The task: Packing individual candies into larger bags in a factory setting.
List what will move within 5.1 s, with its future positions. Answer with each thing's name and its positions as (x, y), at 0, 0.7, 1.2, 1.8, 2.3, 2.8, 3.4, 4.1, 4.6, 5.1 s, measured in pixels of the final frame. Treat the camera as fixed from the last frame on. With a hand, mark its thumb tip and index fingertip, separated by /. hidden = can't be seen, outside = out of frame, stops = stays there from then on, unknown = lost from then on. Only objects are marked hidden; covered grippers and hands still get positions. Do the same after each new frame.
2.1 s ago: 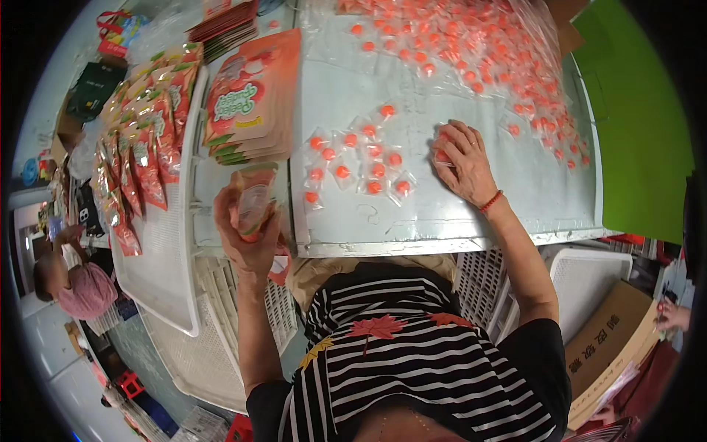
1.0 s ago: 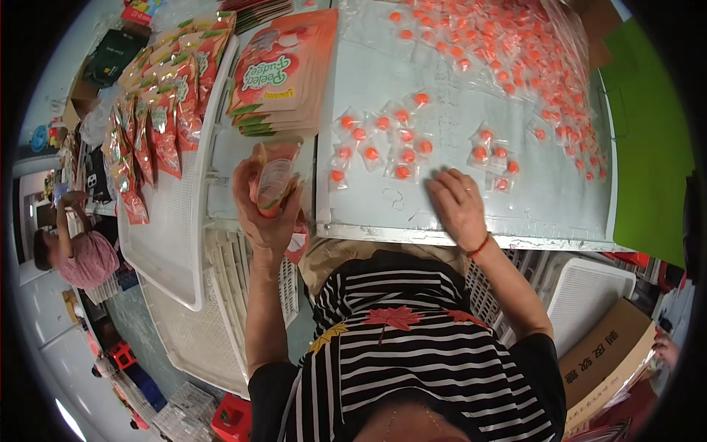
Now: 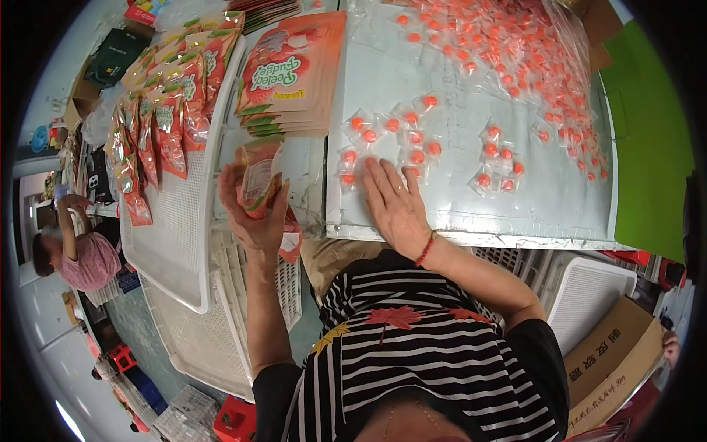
red Peeled Fudge pouch: (262, 186) (270, 182) (277, 172) (329, 163) (353, 158) (357, 152) (350, 155) (322, 131) (282, 145) (303, 159)
handful of wrapped orange candies: (497, 161) (497, 161) (497, 161) (471, 134) (467, 140) (440, 108) (405, 136) hidden hidden hidden
handful of wrapped orange candies: (418, 139) (418, 139) (418, 139) (418, 139) (418, 139) (418, 139) (418, 139) (418, 139) (418, 139) (401, 144)
left hand: (283, 186)/(224, 166) (293, 182)/(235, 159) (297, 176)/(246, 147) (348, 178)/(311, 129) (380, 177)/(353, 126) (401, 162)/(373, 110) (414, 161)/(390, 106) (405, 142)/(320, 79) (334, 156)/(233, 120) (341, 171)/(266, 131)
right hand: (372, 200)/(369, 174) (458, 99)/(454, 88) (523, 172)/(532, 149) (443, 159)/(456, 128) (454, 132)/(462, 134) (445, 78)/(438, 78) (393, 122)/(395, 116) (319, 117)/(341, 124) (386, 146)/(385, 100) (390, 146)/(394, 134)

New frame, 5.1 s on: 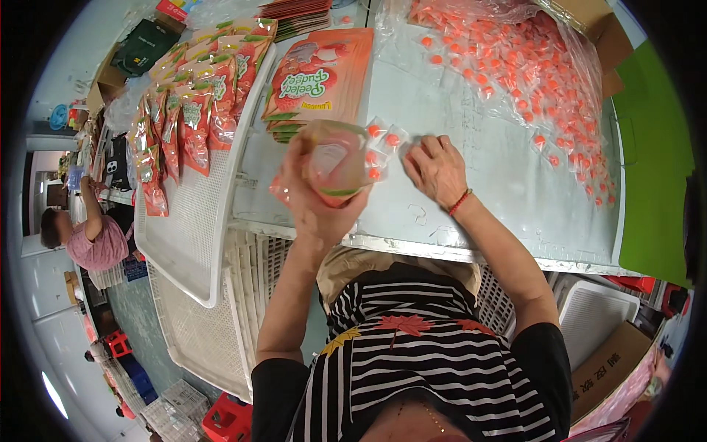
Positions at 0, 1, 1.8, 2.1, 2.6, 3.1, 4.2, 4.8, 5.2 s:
red Peeled Fudge pouch: (329, 168) (355, 166) (270, 166) (285, 169) (326, 166) (328, 160) (365, 221) (364, 207) (384, 207)
handful of wrapped orange candies: (420, 164) (404, 146) hidden hidden hidden hidden hidden hidden hidden
handful of wrapped orange candies: (379, 149) hidden (373, 156) (377, 165) (344, 139) hidden hidden hidden hidden
left hand: (362, 183)/(298, 138) (414, 167)/(381, 122) (309, 165)/(225, 152) (319, 170)/(239, 155) (390, 170)/(322, 128) (395, 166)/(315, 129) (345, 176)/(360, 177) (342, 168)/(356, 160) (368, 159)/(373, 160)
right hand: (409, 164)/(413, 153) (403, 131)/(406, 121) (369, 173)/(379, 136) (365, 175)/(366, 159) (342, 124)/(347, 115) (351, 192)/(353, 162) (392, 242)/(401, 212) (412, 198)/(407, 169) (439, 202)/(446, 183)

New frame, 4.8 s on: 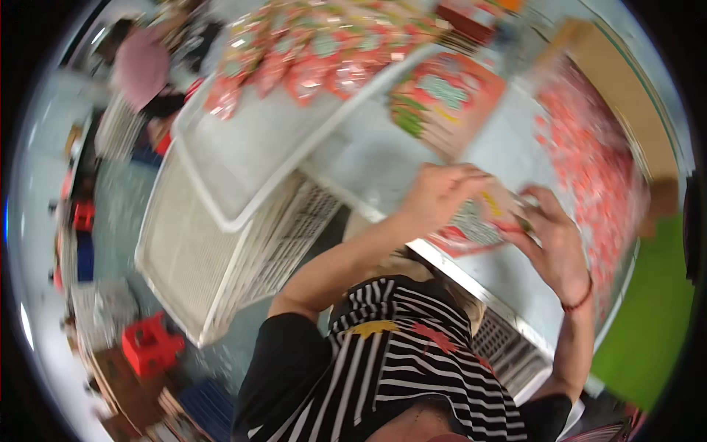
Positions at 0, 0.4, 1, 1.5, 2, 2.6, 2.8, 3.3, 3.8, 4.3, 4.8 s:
red Peeled Fudge pouch: (473, 221) (470, 232) (454, 231) (445, 200) (440, 210) (384, 188) (371, 163) (310, 87) (276, 74) (266, 57) (273, 60)
left hand: (482, 181)/(489, 182) (508, 189)/(502, 191) (465, 152)/(464, 155) (433, 161)/(441, 158) (434, 170)/(437, 176) (386, 142)/(392, 146) (363, 119)/(368, 118) (357, 144)/(290, 92) (283, 97)/(262, 77) (289, 67)/(252, 62) (425, 119)/(440, 103)
right hand: (511, 235)/(520, 212) (515, 249)/(526, 238) (518, 203)/(519, 195) (485, 199)/(497, 190) (462, 200)/(480, 200) (440, 190)/(460, 193) (428, 175)/(444, 170) (321, 98)/(325, 101) (315, 84)/(314, 86) (425, 199)/(425, 194) (451, 233)/(446, 230)

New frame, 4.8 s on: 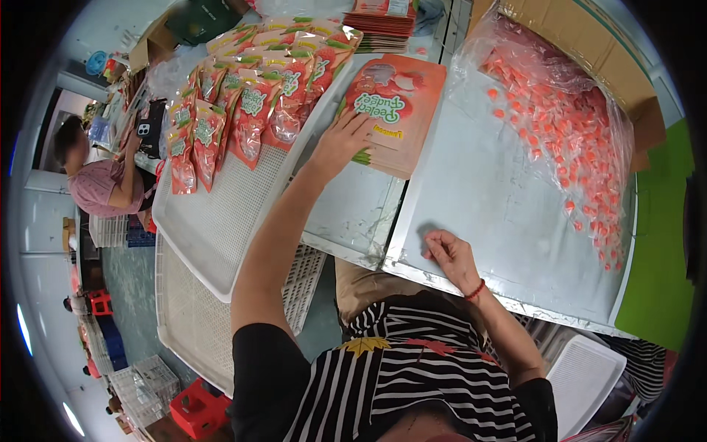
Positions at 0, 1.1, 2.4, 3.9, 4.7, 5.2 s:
red Peeled Fudge pouch: (389, 102) (449, 141) (481, 200) (482, 217) (414, 200) (387, 206)
handful of wrapped orange candies: hidden hidden hidden hidden (500, 162) (501, 192)
left hand: (366, 141)/(373, 121) (450, 184)/(443, 177) (505, 246)/(528, 229) (479, 244)/(511, 205) (398, 226)/(380, 177) (380, 224)/(352, 179)
right hand: (429, 242)/(424, 241) (470, 184)/(466, 188) (511, 217)/(499, 205) (486, 234)/(478, 210) (491, 170)/(504, 150) (524, 220)/(554, 184)

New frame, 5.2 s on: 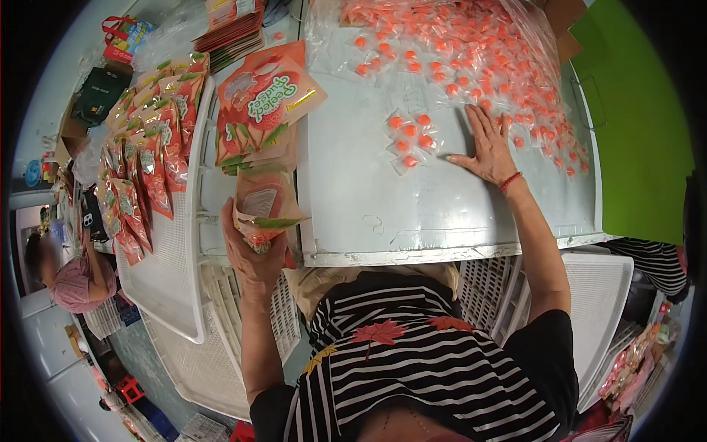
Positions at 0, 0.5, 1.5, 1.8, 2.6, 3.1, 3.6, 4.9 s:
red Peeled Fudge pouch: (264, 212) (263, 204) (252, 200) (249, 202) (259, 200) (248, 211) (253, 202) (309, 171)
handful of wrapped orange candies: (410, 138) (399, 129) (340, 184) stops
handful of wrapped orange candies: hidden hidden (473, 147) (473, 147) (397, 156) (381, 172) stops
handful of wrapped orange candies: hidden hidden hidden hidden hidden (388, 57) (396, 96) (396, 117)
left hand: (281, 226)/(227, 201) (278, 221)/(226, 195) (277, 217)/(222, 190) (270, 217)/(214, 193) (282, 215)/(224, 190) (274, 225)/(211, 206) (276, 218)/(216, 196) (328, 190)/(267, 147)
right hand: (448, 158)/(468, 106) (382, 161)/(384, 124) (516, 129)/(509, 117) (549, 150)/(540, 138) (379, 163)/(383, 141) (371, 60)/(389, 40) (429, 63)/(420, 54) (379, 113)/(387, 117)

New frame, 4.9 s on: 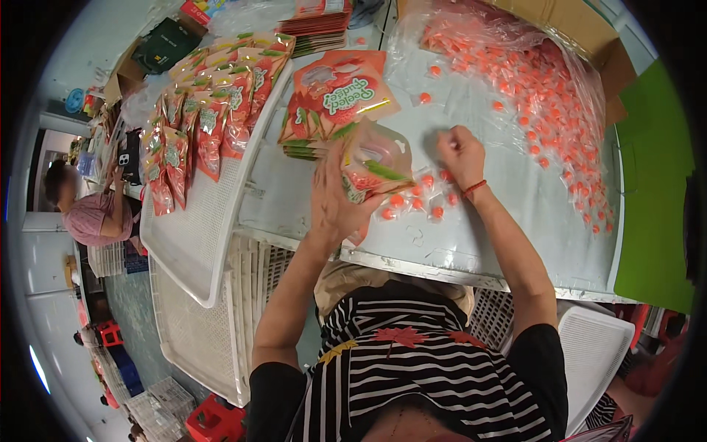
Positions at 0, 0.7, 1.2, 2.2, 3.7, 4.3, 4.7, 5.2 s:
red Peeled Fudge pouch: (370, 171) (372, 162) (305, 186) (347, 177) (370, 176) (339, 151) (275, 175) (311, 176)
handful of wrapped orange candies: (395, 202) (395, 202) (395, 202) (395, 202) (395, 202) (395, 202) (369, 185) (369, 185)
handful of wrapped orange candies: (435, 190) (435, 190) (435, 190) (457, 162) (426, 127) hidden hidden hidden
handful of wrapped orange candies: (453, 144) (411, 126) hidden hidden hidden hidden hidden hidden
left hand: (381, 194)/(339, 139) (385, 188)/(341, 132) (336, 208)/(270, 170) (365, 196)/(343, 142) (387, 198)/(370, 143) (366, 183)/(314, 133) (314, 190)/(259, 162) (342, 198)/(277, 162)
right hand: (440, 137)/(445, 142) (416, 116)/(407, 112) (427, 168)/(426, 138) (449, 158)/(450, 151) (408, 127)/(410, 128) (443, 120)/(429, 103) (371, 188)/(378, 155) (365, 188)/(372, 181)

